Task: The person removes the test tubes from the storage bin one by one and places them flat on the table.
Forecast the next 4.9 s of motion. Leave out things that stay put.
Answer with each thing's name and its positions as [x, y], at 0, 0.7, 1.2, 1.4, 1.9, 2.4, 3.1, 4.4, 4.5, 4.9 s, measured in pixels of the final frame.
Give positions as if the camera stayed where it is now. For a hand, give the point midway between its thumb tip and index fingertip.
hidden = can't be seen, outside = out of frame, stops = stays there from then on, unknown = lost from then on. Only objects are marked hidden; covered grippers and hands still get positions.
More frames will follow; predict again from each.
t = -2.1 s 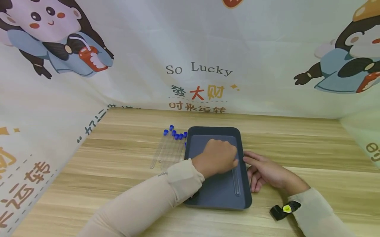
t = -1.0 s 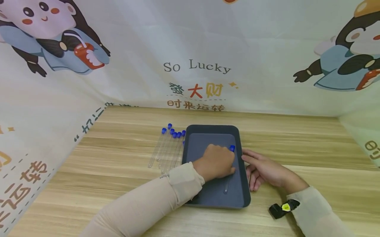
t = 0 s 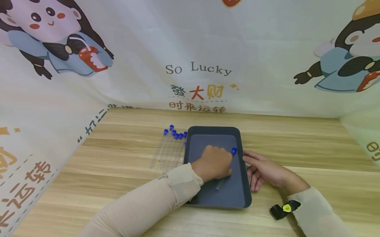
clear test tube with blue cap: [226, 169] [225, 163] [222, 155] [220, 152] [209, 147] [199, 147] [177, 150] [166, 159] stops
left hand: [220, 164] [218, 159] [213, 154] [212, 151] [202, 147] [192, 147] [172, 149] [162, 156] [162, 156] [163, 153]

